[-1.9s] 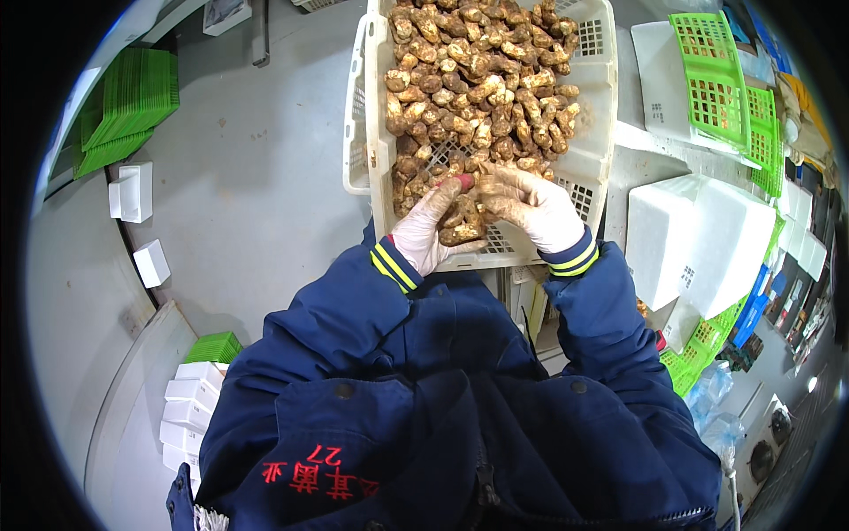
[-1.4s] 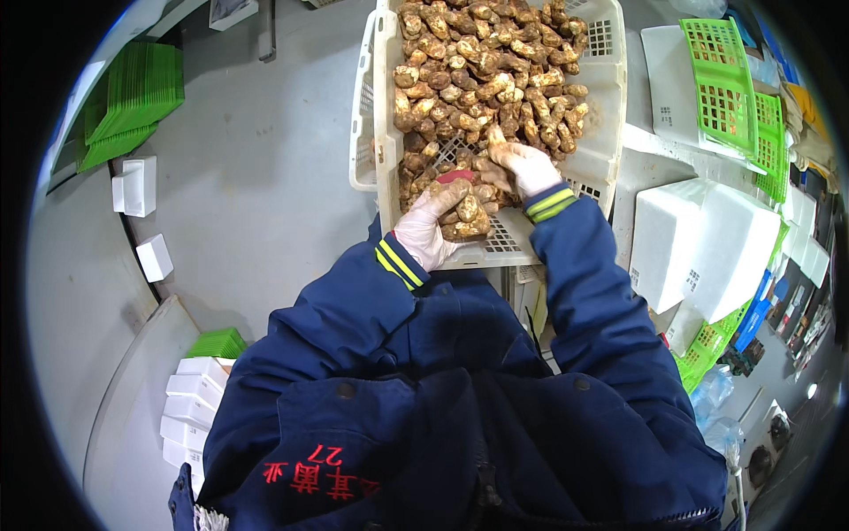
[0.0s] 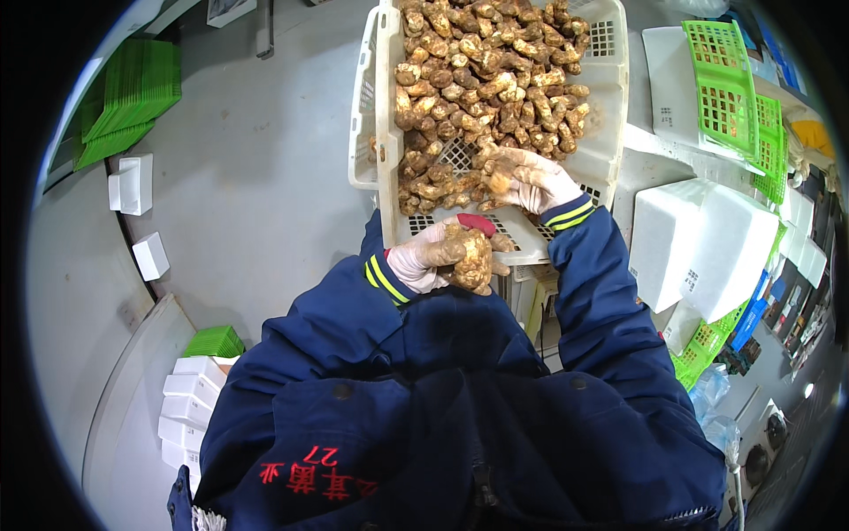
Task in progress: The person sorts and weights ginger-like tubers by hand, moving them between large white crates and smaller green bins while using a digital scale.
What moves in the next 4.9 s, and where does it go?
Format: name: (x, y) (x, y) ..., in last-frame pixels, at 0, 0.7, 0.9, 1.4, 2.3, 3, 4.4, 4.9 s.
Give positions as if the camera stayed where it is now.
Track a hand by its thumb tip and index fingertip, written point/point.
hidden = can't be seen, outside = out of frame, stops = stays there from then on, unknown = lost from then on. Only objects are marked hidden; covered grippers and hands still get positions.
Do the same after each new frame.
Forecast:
handful of brown tubers: (471, 258) (473, 264) (474, 266) (474, 266) (470, 260) (580, 335) hidden hidden
small bunch of brown tubers: hidden hidden hidden (547, 176) (588, 249) (518, 323) hidden hidden
left hand: (459, 249)/(496, 230) (461, 257)/(502, 242) (462, 259)/(502, 244) (465, 256)/(502, 246) (455, 232)/(491, 233) (591, 319)/(596, 315) (538, 296)/(536, 294) (452, 194)/(462, 204)
right hand: (519, 169)/(493, 149) (486, 178)/(481, 163) (476, 182)/(468, 167) (553, 165)/(537, 152) (618, 235)/(586, 220) (532, 306)/(521, 308) (646, 380)/(648, 361) (526, 203)/(531, 193)

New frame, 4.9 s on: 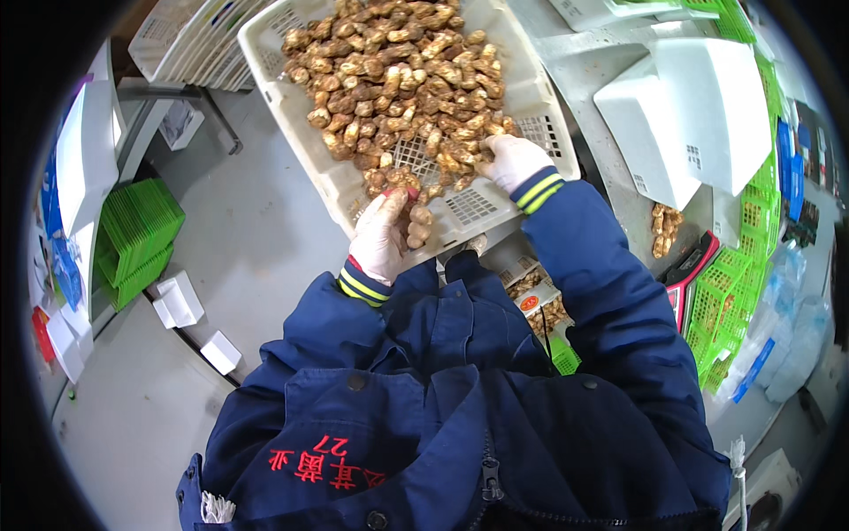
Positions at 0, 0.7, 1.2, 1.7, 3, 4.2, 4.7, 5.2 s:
pair of brown tubers: hidden hidden hidden hidden (442, 173) (469, 195) (526, 216) (524, 219)
left hand: (398, 193)/(415, 197) (424, 176)/(434, 166) (395, 171)/(407, 169) (399, 172)/(412, 169) (435, 178)/(427, 159) (440, 174)/(451, 178) (421, 163)/(439, 158) (425, 163)/(450, 157)
right hand: (488, 164)/(490, 153) (446, 189)/(437, 203) (552, 230)/(537, 248) (460, 155)/(473, 141) (447, 181)/(432, 159) (457, 187)/(462, 196) (542, 192)/(510, 233) (542, 198)/(510, 233)

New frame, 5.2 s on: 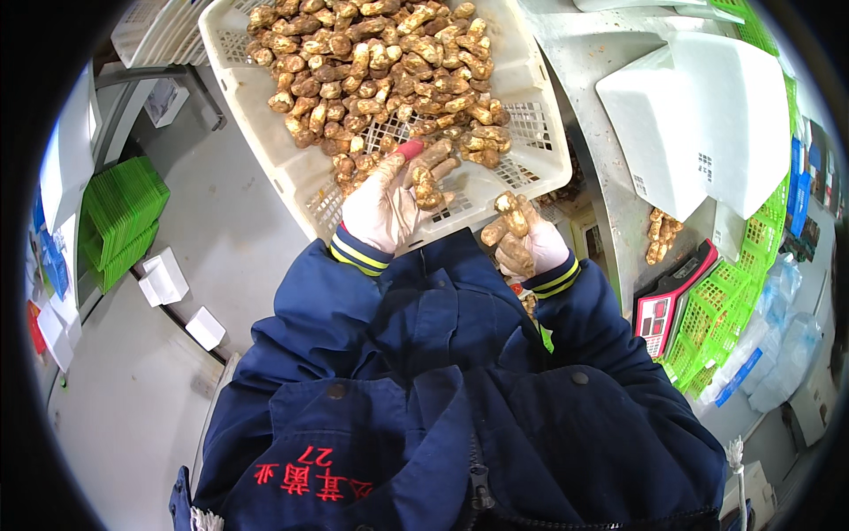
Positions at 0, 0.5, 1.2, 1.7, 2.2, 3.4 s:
handful of brown tubers: (424, 187) (406, 196) (390, 214) (393, 204) (393, 210) (390, 202)
left hand: (394, 153)/(424, 145) (408, 191)/(400, 156) (389, 185)/(386, 170) (379, 187)/(395, 147) (377, 167)/(395, 165) (382, 185)/(382, 167)
right hand: (528, 196)/(488, 233) (522, 236)/(502, 241) (490, 127)/(470, 105) (462, 134)/(474, 120) (457, 149)/(455, 147) (454, 137)/(459, 120)

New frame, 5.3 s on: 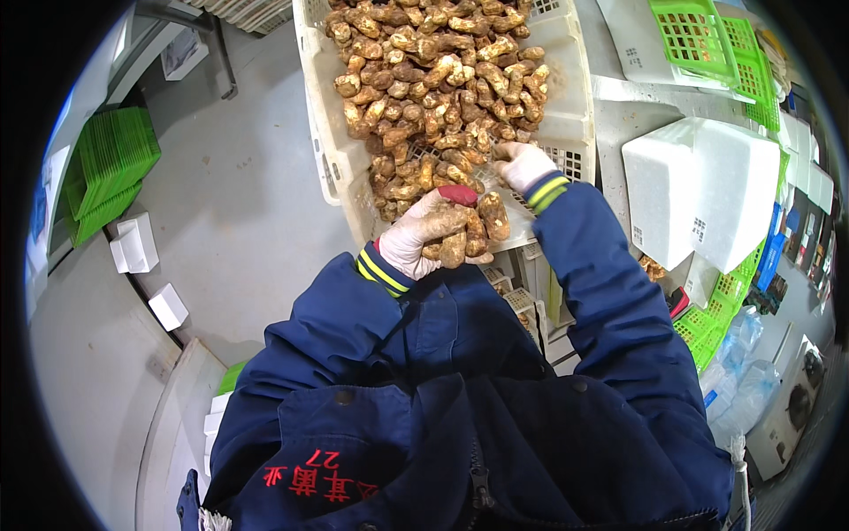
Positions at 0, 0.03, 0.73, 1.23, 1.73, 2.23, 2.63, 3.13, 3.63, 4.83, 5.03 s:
handful of brown tubers: (464, 231) (462, 232) (440, 262) (441, 256) (512, 257) (691, 363) (695, 370) hidden hidden hidden hidden
left hand: (454, 211)/(472, 190) (456, 215)/(476, 193) (429, 264)/(454, 230) (431, 248)/(456, 219) (521, 227)/(538, 222) (707, 363)/(706, 350) (699, 368)/(701, 353) (569, 258)/(570, 249) (424, 191)/(436, 190) (442, 193)/(434, 176) (439, 196)/(429, 176)
right hand: (489, 162)/(494, 148) (480, 164)/(490, 150) (448, 173)/(461, 156) (513, 167)/(487, 158) (541, 271)/(570, 236) (609, 360)/(617, 348) (607, 367)/(610, 358) (577, 329)/(576, 316) (527, 218)/(530, 191) (464, 127)/(476, 127) (472, 149)/(473, 145)

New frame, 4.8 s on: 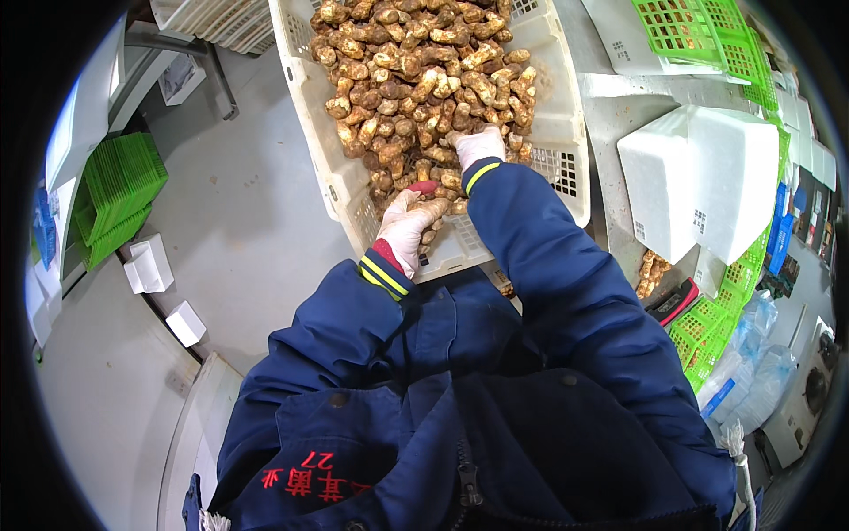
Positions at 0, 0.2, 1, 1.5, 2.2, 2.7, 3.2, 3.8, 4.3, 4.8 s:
left hand: (443, 204)/(435, 187) (440, 207)/(430, 188) (434, 191)/(429, 179) (425, 194)/(433, 174) (433, 203)/(437, 187) (426, 197)/(432, 183) (431, 196)/(449, 184) (427, 197)/(431, 181) stops
right hand: (463, 136)/(475, 134) (472, 156)/(473, 152) (501, 173)/(480, 160) (476, 189)/(470, 179) (438, 141)/(462, 131) (478, 190)/(466, 164) (503, 154)/(523, 145) (472, 156)/(489, 150) (489, 189)/(494, 174) (509, 172)/(514, 158)

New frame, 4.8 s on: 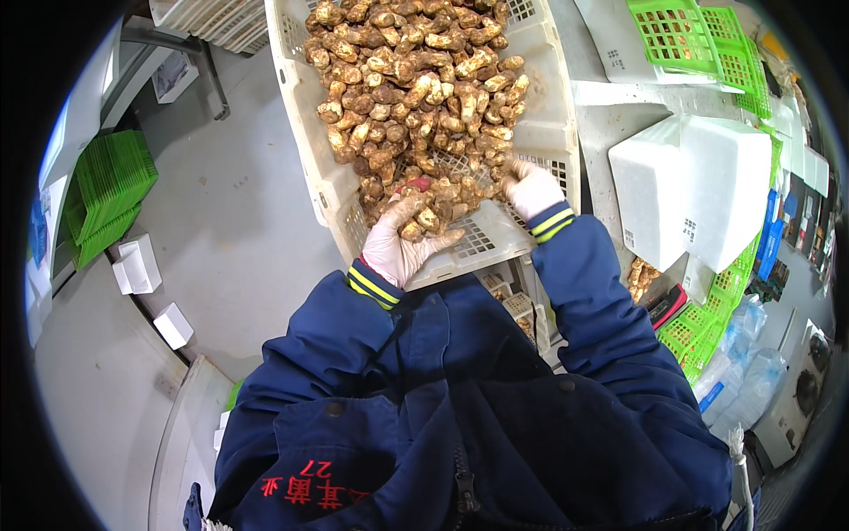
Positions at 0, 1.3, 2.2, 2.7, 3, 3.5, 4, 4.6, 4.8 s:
white foam box: (723, 192) (723, 192) (723, 192) (723, 192) (723, 192) (723, 192) (723, 192) (733, 182) (748, 187)
green plastic basket of tubers: (687, 337) (687, 337) (687, 337) (687, 337) (687, 337) (687, 337) (700, 388) (710, 384) (717, 387)
handful of brown tubers: (427, 215) (548, 295) hidden hidden hidden hidden hidden hidden hidden
single brown tuber: hidden hidden (599, 384) (597, 383) (595, 365) hidden hidden hidden hidden
left hand: (413, 199)/(430, 185) (556, 272)/(565, 274) (648, 371)/(646, 355) (600, 375)/(594, 372) (604, 358)/(595, 355) (462, 185)/(465, 160) (549, 135)/(554, 114) (695, 163)/(725, 166) (721, 167)/(735, 166)
right hand: (500, 179)/(505, 164) (583, 313)/(599, 303) (597, 392)/(604, 375) (597, 389)/(608, 376) (589, 380)/(600, 363) (594, 361)/(598, 344) (665, 358)/(652, 345) (655, 353)/(647, 346) (653, 353)/(644, 346)

